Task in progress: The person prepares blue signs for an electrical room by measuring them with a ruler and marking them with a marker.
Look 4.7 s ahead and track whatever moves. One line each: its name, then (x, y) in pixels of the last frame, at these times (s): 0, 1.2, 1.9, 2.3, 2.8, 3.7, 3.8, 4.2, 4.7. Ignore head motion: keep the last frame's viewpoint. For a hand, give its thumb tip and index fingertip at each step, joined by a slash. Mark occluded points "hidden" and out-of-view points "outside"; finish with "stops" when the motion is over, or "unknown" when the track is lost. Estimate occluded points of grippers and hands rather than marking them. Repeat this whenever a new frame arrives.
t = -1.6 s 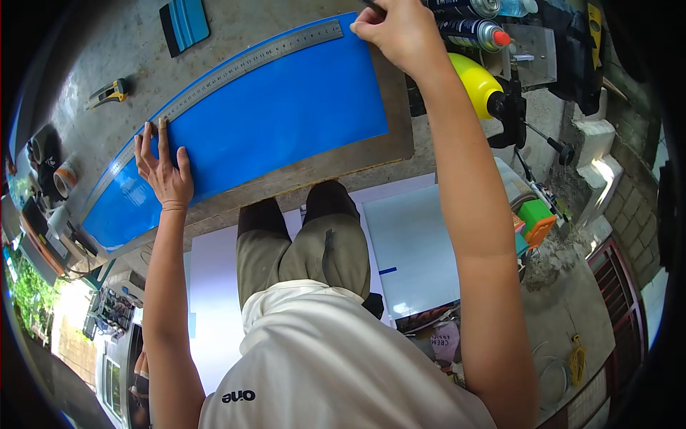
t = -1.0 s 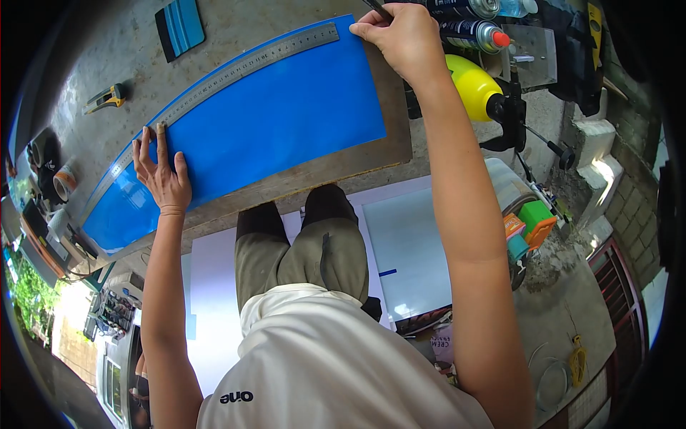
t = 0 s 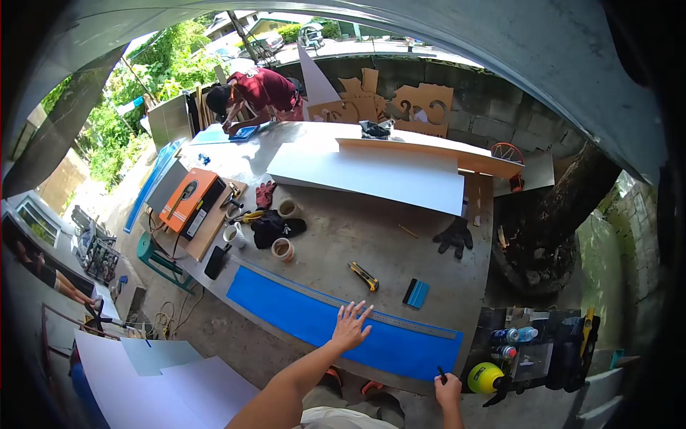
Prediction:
black marker pen: (443, 375) (305, 337) (279, 320) (226, 321) (243, 324) (237, 329) (229, 321) (225, 315) (242, 296)
left hand: (371, 327)/(374, 307) (243, 372)/(246, 373) (229, 355)/(232, 357) (194, 329)/(196, 331) (206, 330)/(207, 333) (200, 327)/(201, 330) (197, 319)/(197, 322) (198, 299)/(198, 300) (225, 272)/(227, 266)
right hand: (437, 376)/(441, 380) (303, 343)/(309, 340) (278, 325)/(284, 324) (223, 325)/(229, 322) (238, 329)/(245, 327) (232, 330)/(239, 332) (224, 321)/(231, 327) (218, 312)/(222, 319) (239, 292)/(238, 290)

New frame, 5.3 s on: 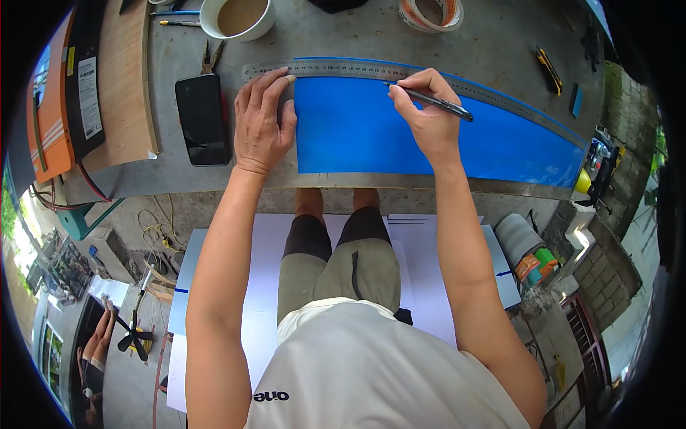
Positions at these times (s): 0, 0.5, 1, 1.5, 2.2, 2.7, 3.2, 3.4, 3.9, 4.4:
black marker pen: (432, 100) (416, 87) (414, 88) (412, 90) (412, 90) (411, 91) (412, 91) (435, 75) (386, 89) (375, 87)
right hand: (392, 90)/(401, 87) (381, 78)/(386, 72) (379, 82)/(387, 80) (380, 84)/(385, 81) (376, 82)/(386, 81) (376, 83)/(387, 82) (378, 83)/(386, 81) (399, 67)/(403, 62) (347, 82)/(357, 78) (340, 82)/(350, 79)

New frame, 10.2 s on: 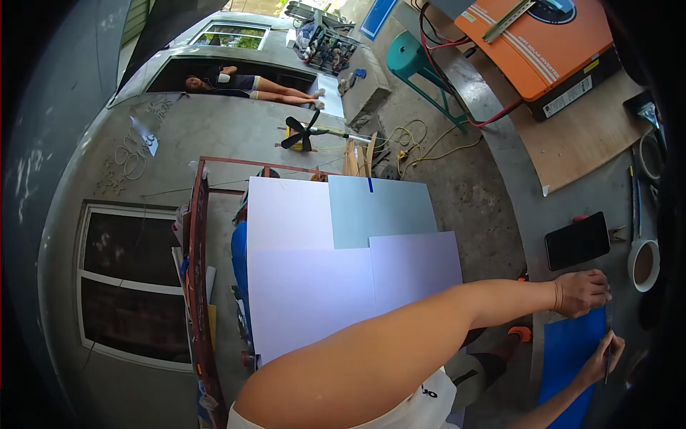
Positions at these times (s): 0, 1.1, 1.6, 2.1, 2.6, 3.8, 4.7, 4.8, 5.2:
black marker pen: (608, 361) (605, 320) (599, 337) (592, 341) (589, 345) (591, 391) (598, 362) (598, 361) (599, 375)
left hand: (590, 307)/(600, 301) (587, 321)/(600, 308) (586, 320)/(601, 305) (588, 314)/(600, 304) (590, 314)/(603, 301) (591, 301)/(601, 305) unknown
right hand: (611, 333)/(608, 338) (588, 302)/(625, 283) (589, 310)/(622, 293) (582, 316)/(617, 297) (577, 319)/(613, 299) (599, 367)/(603, 369) (603, 338)/(607, 341) (604, 337)/(606, 341) (606, 350)/(605, 357)

